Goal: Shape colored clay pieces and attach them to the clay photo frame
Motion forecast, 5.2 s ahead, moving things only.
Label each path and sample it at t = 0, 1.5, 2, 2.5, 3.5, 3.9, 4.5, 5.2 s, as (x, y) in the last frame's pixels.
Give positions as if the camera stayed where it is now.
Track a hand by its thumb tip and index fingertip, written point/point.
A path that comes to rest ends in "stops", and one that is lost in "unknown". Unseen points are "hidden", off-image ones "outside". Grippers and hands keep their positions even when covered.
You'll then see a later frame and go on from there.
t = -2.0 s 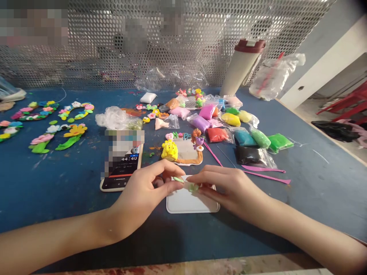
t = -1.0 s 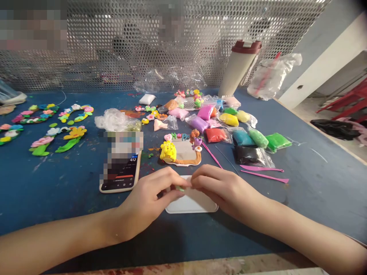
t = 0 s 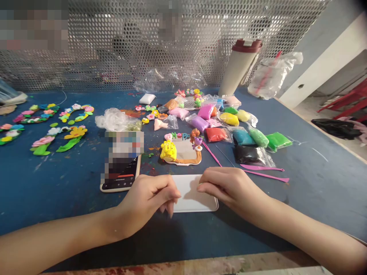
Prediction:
light green clay strip: hidden (194, 192) (195, 187) (192, 189) (185, 193) (186, 186) (179, 191) (177, 193)
left hand: (182, 188)/(178, 204) (182, 191)/(182, 199) (181, 194)/(184, 198) (185, 196)/(185, 203) (188, 197)/(188, 207) (171, 187)/(177, 189) (172, 191)/(174, 195) (173, 193)/(176, 189)
right hand: (197, 184)/(200, 191) (196, 194)/(192, 193) (194, 202)/(189, 187) (199, 189)/(194, 196) (196, 196)/(183, 189) (195, 186)/(190, 187) (183, 190)/(182, 193) (185, 190)/(182, 198)

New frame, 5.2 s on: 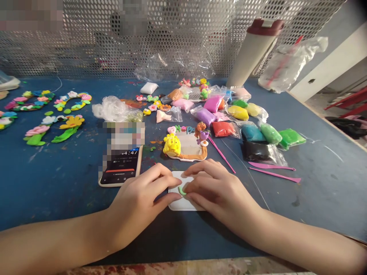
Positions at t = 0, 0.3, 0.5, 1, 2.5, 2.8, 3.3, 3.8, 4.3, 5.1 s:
light green clay strip: (181, 191) (182, 191) (183, 191) (183, 191) (210, 183) (216, 181) (232, 174) (215, 186) (211, 192) (215, 173)
left hand: (177, 191)/(180, 186) (173, 196)/(175, 190) (178, 198)/(178, 190) (181, 197)/(181, 188) (189, 206)/(183, 203) (204, 208)/(186, 216) (199, 196)/(185, 209) (207, 206)/(205, 188) (202, 194)/(207, 189) (189, 185)/(194, 193)
right hand: (191, 188)/(187, 197) (190, 189)/(188, 196) (190, 189)/(188, 196) (191, 190)/(187, 199) (207, 182)/(206, 187) (208, 186)/(209, 188) (224, 161)/(228, 193) (216, 177)/(204, 186) (206, 212)/(206, 180) (219, 173)/(214, 184)

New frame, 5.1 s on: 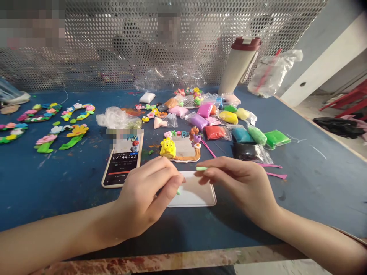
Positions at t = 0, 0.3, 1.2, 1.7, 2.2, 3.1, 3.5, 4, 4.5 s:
light green clay strip: (201, 169) (201, 171) (203, 177) (202, 176) (196, 186) (196, 180) (196, 183) (189, 186) (194, 189)
left hand: (178, 178)/(184, 186) (179, 179)/(183, 191) (179, 182)/(181, 196) (181, 184)/(181, 195) (194, 190)/(204, 182) (187, 182)/(196, 179) (190, 185)/(195, 185) (192, 191)/(190, 196) (182, 191)/(186, 188)
right hand: (204, 168)/(201, 178) (202, 168)/(196, 178) (199, 172)/(201, 187) (196, 178)/(193, 184) (196, 178)/(195, 206) (198, 182)/(195, 187) (217, 158)/(197, 180) (195, 202)/(187, 183) (205, 197)/(197, 194)

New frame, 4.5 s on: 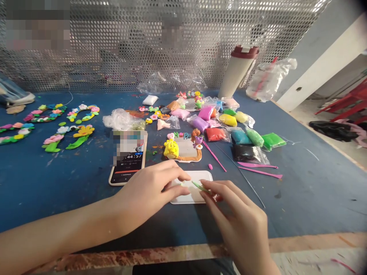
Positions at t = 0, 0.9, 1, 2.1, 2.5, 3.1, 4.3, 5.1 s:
light green clay strip: (198, 186) (202, 183) (203, 182) (194, 180) (192, 181) stops
small light green clay piece: (182, 184) (190, 184) (191, 184) (190, 183) (190, 183) (190, 182) hidden hidden
left hand: (187, 188)/(190, 185) (196, 184)/(188, 184) (197, 186)/(189, 184) (188, 181)/(190, 185) (188, 181)/(189, 184) (187, 181)/(189, 182) (188, 181)/(193, 178) (189, 183)/(192, 179)
right hand: (208, 193)/(201, 190) (205, 186)/(200, 180) (205, 185)/(200, 179) (203, 183)/(197, 184) (201, 184)/(196, 185) (201, 186)/(196, 184) (206, 191)/(200, 198) (197, 186)/(196, 193)

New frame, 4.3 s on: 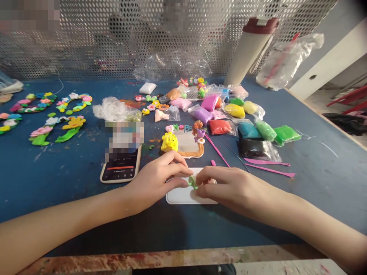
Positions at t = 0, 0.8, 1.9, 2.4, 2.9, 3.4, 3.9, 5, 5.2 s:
light green clay strip: (192, 183) (190, 181) (198, 190) (196, 192) (196, 194) (195, 188) (197, 179) (200, 147) (201, 146)
left hand: (187, 181)/(193, 177) (188, 182)/(192, 179) (189, 183)/(192, 179) (184, 172)/(189, 176) (190, 192)/(184, 187) (190, 200)/(189, 191) (194, 186)/(192, 185) (198, 178)/(201, 158) (201, 174)/(197, 151)
right hand: (208, 193)/(200, 201) (196, 188)/(195, 195) (205, 196)/(202, 192) (205, 177)/(196, 182) (198, 184)/(189, 192) (204, 182)/(198, 186) (205, 175)/(202, 181) (204, 142)/(202, 144) (210, 139)/(206, 140)

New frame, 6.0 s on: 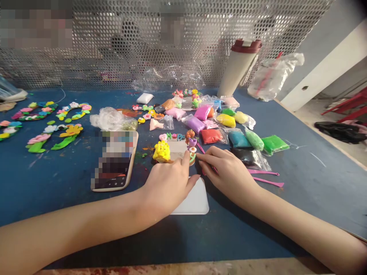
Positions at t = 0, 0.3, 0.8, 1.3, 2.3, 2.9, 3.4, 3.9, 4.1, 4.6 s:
left hand: (193, 174)/(187, 152) (194, 173)/(187, 151) (197, 194)/(193, 168) (172, 207)/(167, 219) (172, 204)/(164, 217) (114, 152)/(122, 152) (112, 140)/(122, 133) (104, 135)/(116, 134) (102, 141)/(115, 137) (113, 146)/(122, 140)
right hand: (203, 161)/(195, 162) (203, 161)/(194, 160) (206, 159)/(197, 156) (193, 167)/(180, 158) (182, 155)/(183, 161) (192, 158)/(191, 158) (198, 155)/(197, 158) (197, 154)/(193, 155) stops

